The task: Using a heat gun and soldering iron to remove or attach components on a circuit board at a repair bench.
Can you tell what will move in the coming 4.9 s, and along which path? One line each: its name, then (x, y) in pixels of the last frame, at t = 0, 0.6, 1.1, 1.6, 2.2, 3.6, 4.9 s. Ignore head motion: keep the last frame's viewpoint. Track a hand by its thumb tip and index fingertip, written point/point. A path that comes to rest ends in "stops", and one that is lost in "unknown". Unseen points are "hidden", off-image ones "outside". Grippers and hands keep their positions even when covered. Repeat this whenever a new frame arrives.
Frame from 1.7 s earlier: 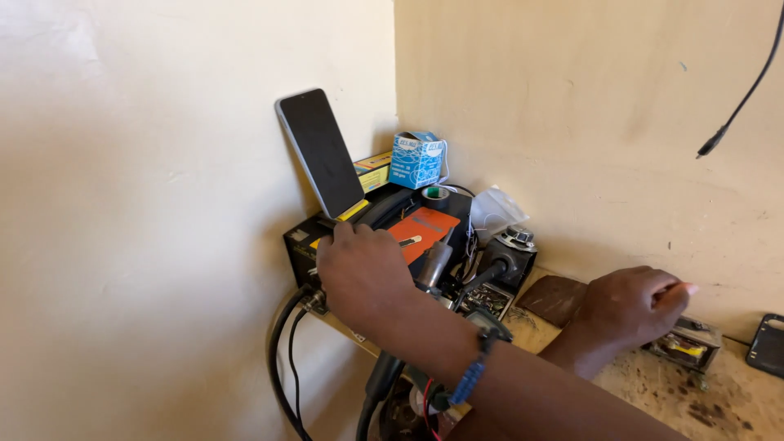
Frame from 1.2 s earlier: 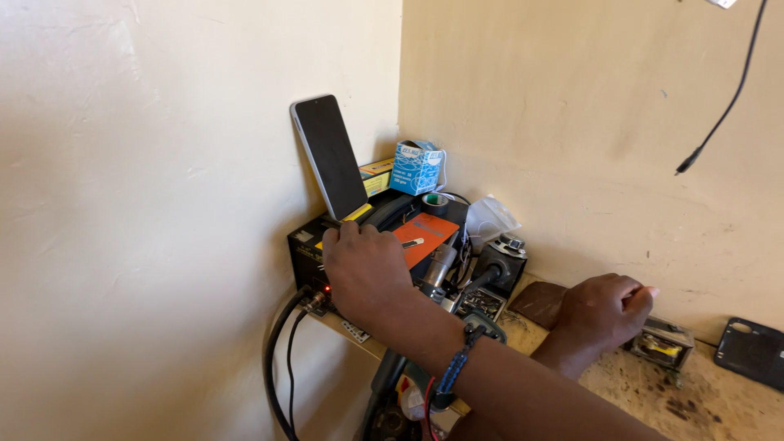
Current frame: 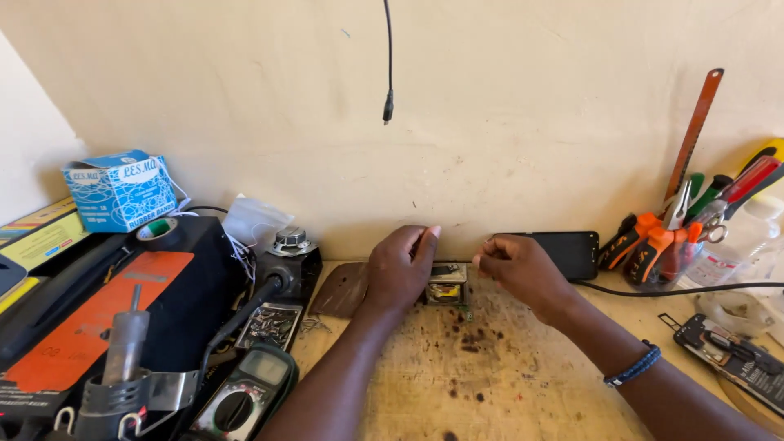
black hot air gun with hose: (113, 404) (113, 404) (113, 404) (113, 404) (113, 404) (383, 170) (422, 233)
metal tweezers: (480, 258) (480, 259) (479, 257) (477, 256) hidden (437, 203) (537, 262)
left hand: (434, 229)/(438, 233) (425, 222)/(432, 238) (429, 220)/(429, 235) (435, 222)/(429, 237) (429, 223)/(419, 235) (409, 215)/(406, 223) (363, 192)/(399, 218)
right hand: (478, 261)/(476, 266) (477, 258)/(471, 260) (478, 254)/(470, 260) (473, 256)/(469, 261) (311, 335)/(334, 341) (328, 208)/(296, 211) (520, 210)/(501, 245)

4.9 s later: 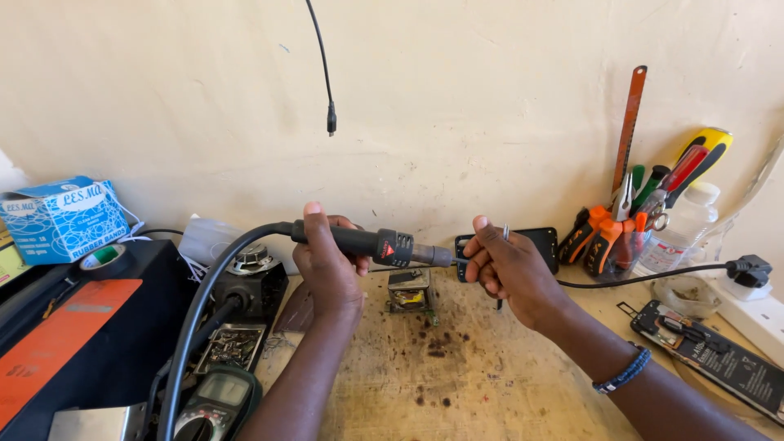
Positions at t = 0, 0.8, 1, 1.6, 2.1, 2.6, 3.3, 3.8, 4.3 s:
black hot air gun with hose: (382, 246) (379, 245) (377, 245) (379, 247) (361, 242) (390, 264) (361, 255) (366, 267) (381, 274)
metal tweezers: (502, 267) (487, 271) (486, 261) (490, 259) (540, 235) (505, 255) (485, 253) (479, 274) (477, 275)
left hand: (316, 208)/(357, 233) (310, 208)/(353, 232) (309, 208)/(352, 232) (310, 209)/(352, 232) (287, 205)/(334, 226) (348, 192)/(372, 228) (307, 187)/(333, 215) (298, 201)/(329, 222) (334, 207)/(355, 229)
right hand: (481, 216)/(466, 252) (473, 231)/(460, 252) (477, 249)/(468, 243) (480, 237)/(466, 253) (537, 196)/(507, 191) (449, 243)/(450, 238) (456, 261)/(451, 260) (459, 273)/(456, 286) (451, 285)/(455, 292)

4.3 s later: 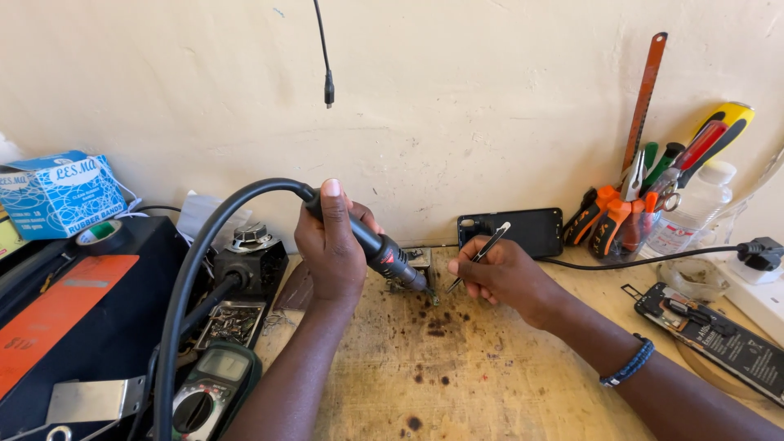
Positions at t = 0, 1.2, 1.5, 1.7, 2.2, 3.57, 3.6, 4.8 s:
black hot air gun with hose: (381, 254) (408, 265) stops
metal tweezers: (479, 256) (486, 258) (488, 266) (499, 280) (469, 289) stops
left hand: (332, 184)/(354, 207) (397, 215)/(401, 229) stops
right hand: (452, 266)/(457, 273) (476, 255)/(464, 263) (494, 260)/(470, 259) (486, 284)/(480, 278) (466, 290)/(463, 288) stops

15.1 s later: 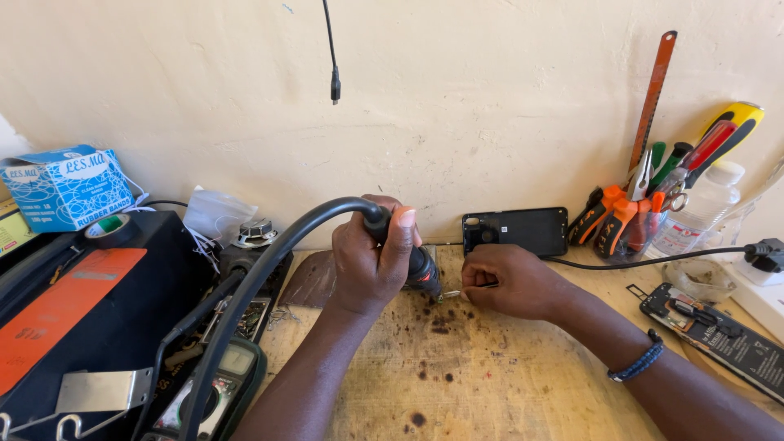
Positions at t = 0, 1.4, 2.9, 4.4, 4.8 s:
black hot air gun with hose: (415, 260) hidden (421, 256) (401, 231) (399, 231)
metal tweezers: (472, 289) (206, 263) hidden (477, 227) (470, 252)
left hand: (404, 211)/(406, 224) (432, 200)/(430, 216) (403, 213)/(406, 207) (349, 163)/(373, 188) (335, 170)/(363, 193)
right hand: (463, 286)/(465, 286) (178, 209)/(191, 219) outside (471, 226)/(461, 259) (461, 251)/(467, 275)

